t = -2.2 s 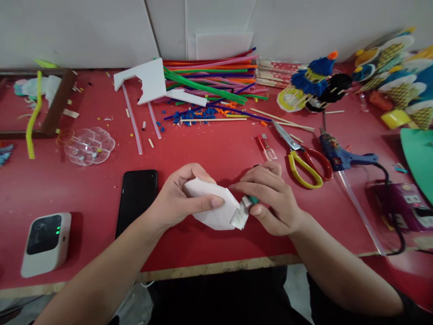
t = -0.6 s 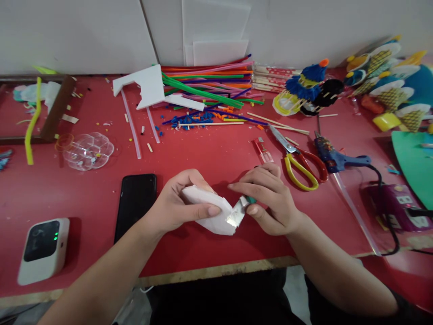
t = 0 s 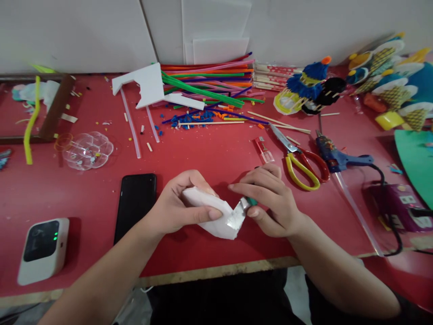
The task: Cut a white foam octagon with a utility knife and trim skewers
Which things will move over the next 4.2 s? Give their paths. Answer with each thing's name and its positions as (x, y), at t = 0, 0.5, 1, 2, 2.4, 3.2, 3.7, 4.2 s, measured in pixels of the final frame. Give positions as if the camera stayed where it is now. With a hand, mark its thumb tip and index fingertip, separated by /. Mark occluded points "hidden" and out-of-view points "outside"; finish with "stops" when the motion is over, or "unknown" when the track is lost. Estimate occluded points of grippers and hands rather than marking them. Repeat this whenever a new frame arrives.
white foam octagon: (212, 212) (214, 210) (214, 209) (214, 206) (218, 206) (196, 174) (205, 183) (211, 194)
green and black utility knife: (250, 201) (249, 203) (247, 203) (261, 197) (262, 214) (257, 184) (256, 193) (254, 199)
left hand: (221, 217)/(206, 199) (225, 217)/(209, 201) (227, 217)/(212, 202) (225, 204)/(211, 192) (226, 207)/(219, 197) (203, 170)/(197, 160) (213, 180)/(201, 164) (222, 195)/(215, 184)
right hand: (249, 212)/(230, 192) (246, 213)/(228, 193) (246, 213)/(227, 193) (250, 222)/(236, 186) (235, 203)/(234, 204) (250, 178)/(241, 174) (252, 206)/(241, 182) (260, 201)/(247, 204)

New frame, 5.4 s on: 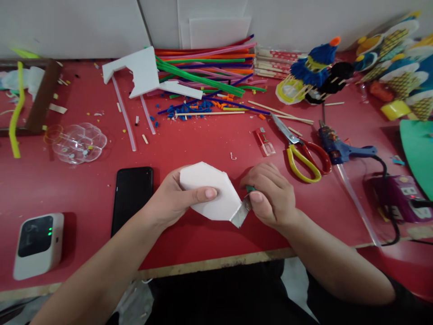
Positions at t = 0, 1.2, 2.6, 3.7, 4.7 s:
white foam octagon: (210, 191) (211, 195) (201, 176) (206, 194) (205, 200)
green and black utility knife: (251, 191) (251, 191) (250, 172) (249, 181) (249, 185)
left hand: (221, 193)/(215, 182) (222, 197)/(219, 185) (209, 168)/(196, 160) (216, 190)/(208, 178) (215, 200)/(208, 184)
right hand: (252, 194)/(242, 194) (251, 190)/(242, 196) (242, 183)/(236, 182) (246, 192)/(237, 199) (249, 197)/(239, 206)

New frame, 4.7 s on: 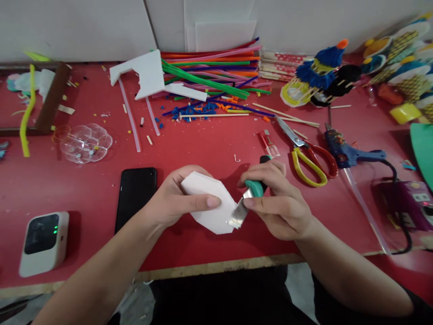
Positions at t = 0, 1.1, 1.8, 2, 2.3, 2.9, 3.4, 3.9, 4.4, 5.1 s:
white foam octagon: (210, 202) (206, 182) (217, 186) (228, 195) (249, 187) (303, 142) (295, 141) (249, 151) (225, 166) (217, 190)
green and black utility knife: (254, 188) (275, 169) (284, 178) stops
left hand: (220, 202)/(212, 186) (209, 170)/(204, 162) (217, 183)/(213, 160) (217, 177)/(213, 178) (209, 166)/(207, 170) (219, 188)/(225, 170) (228, 173)/(245, 153) (221, 131)/(227, 137) (220, 174)/(207, 147) (208, 183)/(210, 166)
right hand: (253, 200)/(244, 209) (262, 173)/(255, 163) (235, 189)/(236, 191) (239, 187)/(243, 195) (260, 175)/(267, 185) (305, 145)/(299, 149) (305, 141)/(298, 138) (270, 154)/(264, 161) (254, 165)/(240, 159) (258, 168)/(259, 159)

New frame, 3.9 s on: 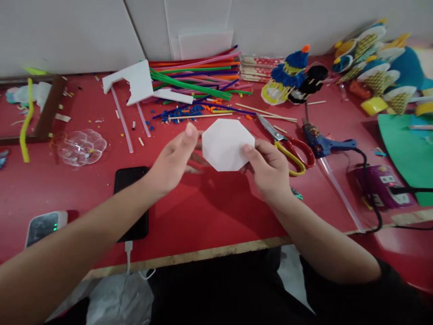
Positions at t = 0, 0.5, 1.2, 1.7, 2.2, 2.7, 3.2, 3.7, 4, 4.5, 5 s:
white foam octagon: (228, 145) (208, 160) (205, 183) (204, 192) (205, 194) (205, 194) (205, 194) (205, 194) (205, 194) (204, 192) (204, 189)
green and black utility knife: (279, 179) (279, 179) (264, 169) (257, 186) (243, 200) (241, 199) (241, 200) (243, 200) (250, 208) (258, 214) (248, 204)
left hand: (200, 129)/(209, 134) (203, 168)/(192, 145) (196, 177)/(197, 162) (214, 211)/(219, 192) (212, 211)/(219, 195) (212, 210)/(219, 187) (215, 209)/(218, 187) (215, 209)/(218, 186) (216, 208)/(220, 186) (209, 210)/(219, 187) (211, 207)/(216, 185)
right hand: (245, 146)/(242, 154) (231, 157)/(222, 153) (240, 161)/(242, 154) (255, 187)/(246, 173) (242, 197)/(226, 180) (241, 198)/(223, 185) (243, 201)/(222, 186) (248, 205)/(224, 192) (254, 210)/(232, 202) (261, 216)/(241, 197) (247, 203)/(232, 181)

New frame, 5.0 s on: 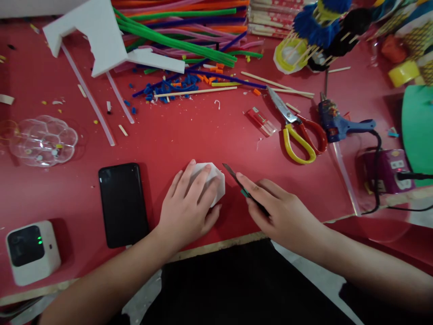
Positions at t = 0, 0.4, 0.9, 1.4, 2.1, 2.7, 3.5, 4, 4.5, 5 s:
green and black utility knife: (253, 199) (244, 198) (245, 197) (248, 202) (265, 211) (254, 200) (249, 201) (250, 200) (251, 198) (249, 194)
right hand: (252, 200)/(236, 176) (244, 198)/(225, 175) (244, 197)/(223, 176) (249, 203)/(227, 183) (266, 211)/(248, 186) (253, 202)/(237, 177) (247, 198)/(226, 179) (248, 198)/(226, 178) (248, 196)/(225, 180) (246, 194)/(224, 178)

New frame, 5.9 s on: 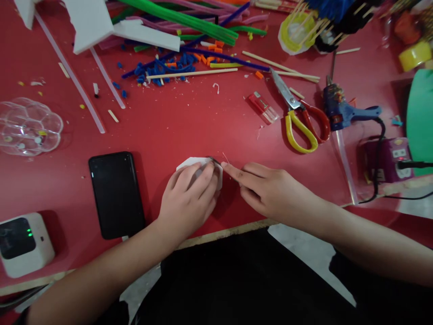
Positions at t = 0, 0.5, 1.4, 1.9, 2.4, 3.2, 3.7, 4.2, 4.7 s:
white foam octagon: (200, 179) (200, 179) (195, 169) (203, 161) (197, 172) (193, 178) stops
green and black utility knife: (247, 185) (248, 187) (259, 197) (256, 142) (242, 161) (236, 186) stops
left hand: (211, 190)/(218, 172) (213, 190)/(217, 172) (201, 196)/(215, 177) (209, 190)/(203, 167) (211, 192)/(215, 173) (207, 192)/(210, 170) (207, 191)/(211, 172) stops
right hand: (242, 185)/(216, 170) (244, 187)/(222, 170) (257, 195)/(248, 169) (253, 136)/(255, 130) (240, 165)/(224, 149) (234, 184)/(214, 166) (233, 185)/(213, 168) (231, 185)/(212, 167) (231, 184)/(211, 166)

